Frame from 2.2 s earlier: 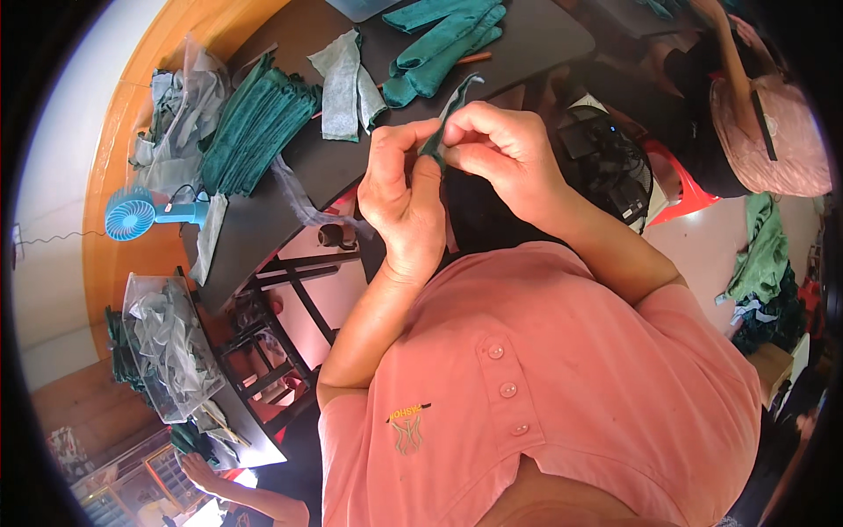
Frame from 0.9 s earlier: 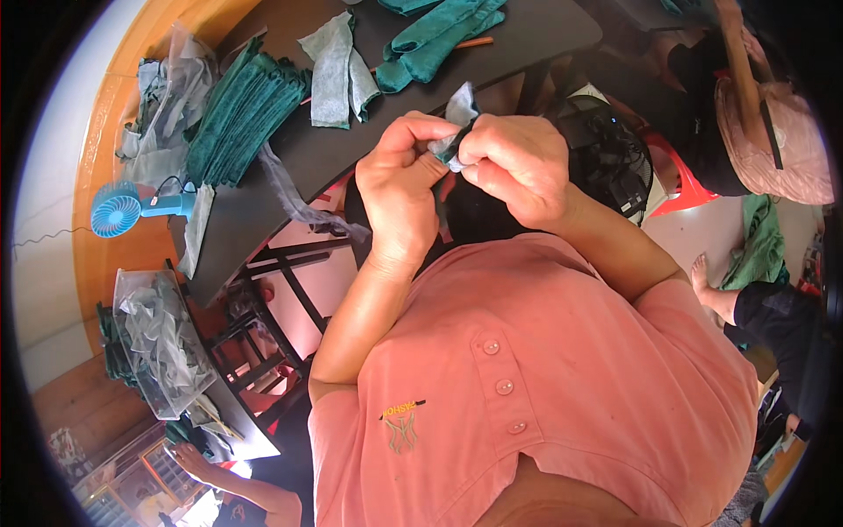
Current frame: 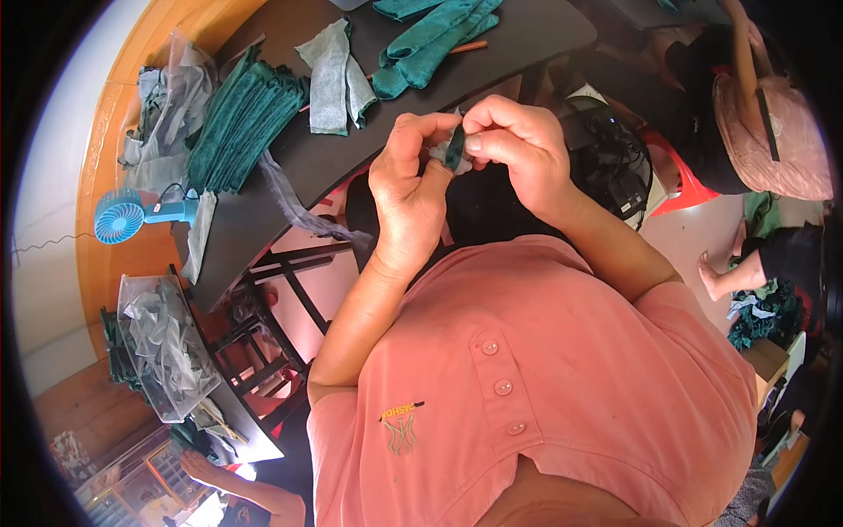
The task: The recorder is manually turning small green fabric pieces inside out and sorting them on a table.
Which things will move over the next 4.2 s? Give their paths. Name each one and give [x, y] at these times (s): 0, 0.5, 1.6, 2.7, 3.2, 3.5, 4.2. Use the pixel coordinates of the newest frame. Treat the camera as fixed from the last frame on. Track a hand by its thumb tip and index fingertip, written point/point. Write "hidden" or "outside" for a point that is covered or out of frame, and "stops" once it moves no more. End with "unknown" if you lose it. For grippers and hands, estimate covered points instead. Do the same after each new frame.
green velvet fabric piece with gray backing: [453, 149] [457, 164] [461, 181] [451, 167] [444, 138] [461, 171] [468, 210]
left hand: [457, 153]/[456, 131] [448, 176]/[462, 153] [451, 186]/[466, 159] [446, 165]/[443, 155] [444, 139]/[440, 120] [452, 171]/[465, 172] [474, 218]/[506, 271]
right hand: [475, 141]/[476, 143] [469, 180]/[479, 175] [482, 160]/[490, 158] [468, 142]/[457, 136] [464, 125]/[454, 119] [468, 143]/[464, 143] [369, 205]/[372, 207]

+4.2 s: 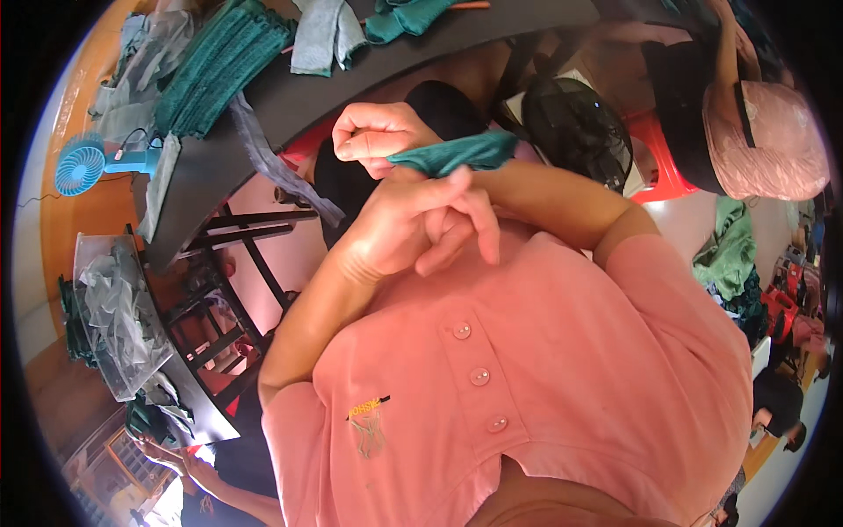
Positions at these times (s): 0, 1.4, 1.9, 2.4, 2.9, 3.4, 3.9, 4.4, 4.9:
green velvet fabric piece with gray backing: [454, 155] [362, 134] [387, 128] [363, 130] [409, 125] [443, 163] [488, 143] [458, 169] [435, 214]
left hand: [462, 161]/[489, 227] [397, 121]/[413, 130] [407, 134]/[417, 146] [396, 132]/[410, 136] [451, 190]/[449, 145] [443, 263]/[451, 195] [379, 211]/[389, 131] [386, 199]/[411, 192] [380, 201]/[385, 196]
right hand: [343, 150]/[346, 154] [718, 97]/[718, 81] [748, 231]/[750, 238] [556, 199]/[538, 198] [472, 113]/[485, 127] [493, 145]/[525, 144] [501, 158]/[533, 124] [514, 161]/[524, 140] [515, 278]/[542, 237]

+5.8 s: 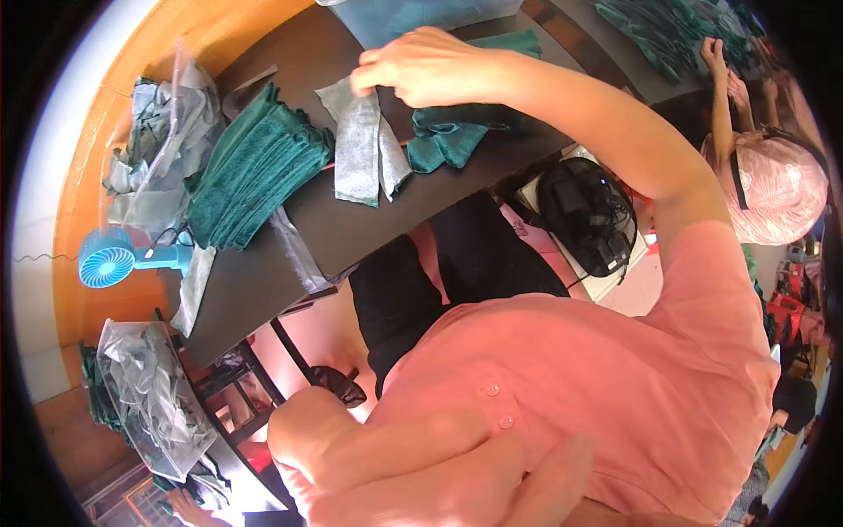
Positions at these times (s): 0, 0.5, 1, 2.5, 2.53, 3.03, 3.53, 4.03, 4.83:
green velvet fabric piece with gray backing: [357, 141] [364, 130] [390, 122] [471, 255] [471, 258] [477, 244] [441, 272] [444, 270] [440, 253]
left hand: [606, 511]/[652, 491] [375, 239]/[383, 202] [411, 168]/[365, 132] [440, 248]/[441, 248] [436, 242]/[437, 242] [426, 227]/[424, 229] [441, 305]/[438, 301] [451, 288]/[447, 285] [439, 274]/[443, 273]
right hand: [408, 85]/[384, 86] [382, 74]/[378, 76] [433, 103]/[432, 92] [473, 237]/[473, 240] [470, 242]/[470, 246] [469, 218]/[474, 221] [448, 272]/[449, 277] [457, 274]/[453, 274] [451, 268]/[458, 271]

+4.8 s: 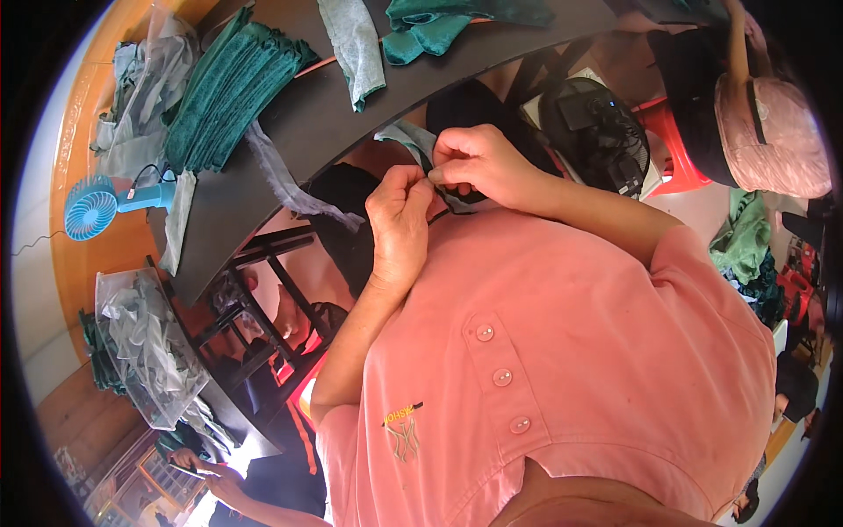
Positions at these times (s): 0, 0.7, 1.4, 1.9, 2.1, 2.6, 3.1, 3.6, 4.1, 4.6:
green velvet fabric piece with gray backing: [429, 165] [447, 159] [439, 166] [449, 176] [452, 178] [454, 138] [452, 143] [460, 183] [461, 191] [464, 145]
left hand: [425, 182]/[430, 181] [444, 167]/[446, 172] [433, 174]/[440, 174] [461, 178]/[450, 185] [457, 177]/[454, 183] [446, 147]/[444, 145] [449, 160]/[449, 158] [454, 167]/[460, 163] [462, 167]/[465, 171] [457, 166]/[455, 168]
right hand: [438, 174]/[445, 178] [461, 155]/[464, 164] [452, 163]/[453, 162] [459, 160]/[462, 166] [464, 165]/[467, 170] [469, 145]/[470, 148] [468, 156]/[470, 158] [475, 174]/[478, 175] [478, 168]/[483, 171] [480, 167]/[481, 169]

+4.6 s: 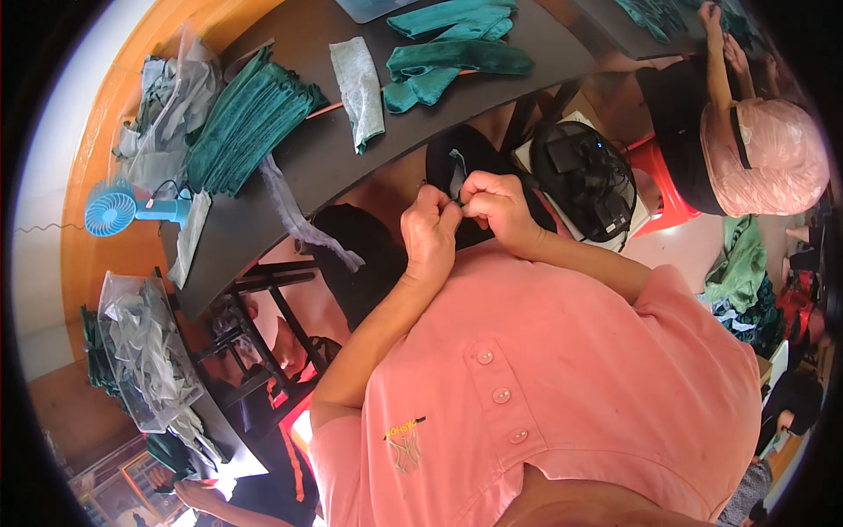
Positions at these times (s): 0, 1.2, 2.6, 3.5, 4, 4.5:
green velvet fabric piece with gray backing: [456, 187] [449, 211] [445, 221] [443, 217] [436, 217] [428, 193]
left hand: [449, 207]/[448, 209] [438, 210]/[440, 209] [442, 215]/[447, 205] [442, 211]/[448, 198] [433, 215]/[441, 201] [423, 195]/[428, 191]
right hand: [470, 208]/[471, 210] [468, 205]/[467, 206] [467, 221]/[467, 219] [461, 198]/[465, 193] [449, 206]/[459, 200] [445, 196]/[438, 182]

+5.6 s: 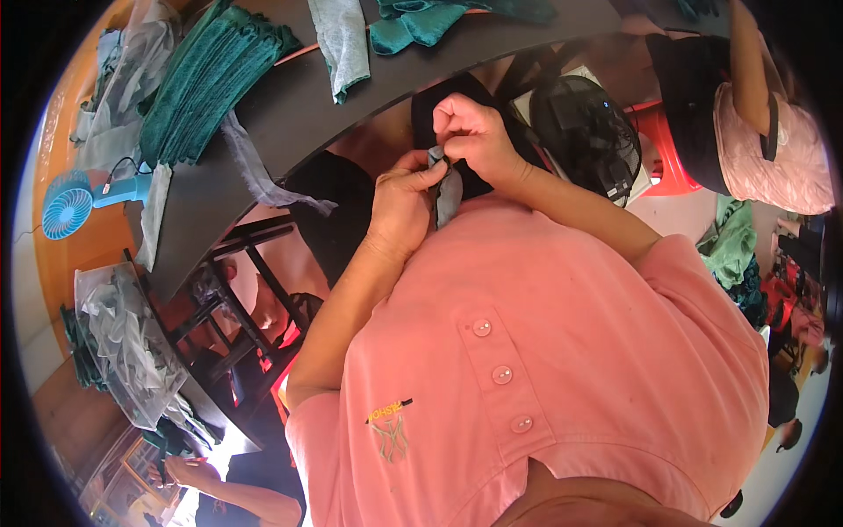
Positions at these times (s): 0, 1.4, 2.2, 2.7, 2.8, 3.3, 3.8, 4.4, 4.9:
green velvet fabric piece with gray backing: [444, 178] [454, 158] [353, 158] [378, 170] [380, 173] [386, 173] [355, 186] [400, 198] [423, 201]
left hand: [439, 159]/[445, 157] [432, 164]/[457, 171] [288, 182]/[382, 209] [334, 186]/[421, 198] [345, 182]/[422, 196] [358, 179]/[425, 191] [364, 197]/[403, 215] [440, 215]/[459, 210] [444, 241]/[458, 228]
right hand: [446, 148]/[443, 131] [445, 120]/[434, 113] [440, 224]/[421, 198] [413, 162]/[415, 147] [413, 156]/[421, 148] [418, 167]/[422, 150] [470, 178]/[480, 167] [431, 170]/[444, 201] [458, 189]/[462, 199]

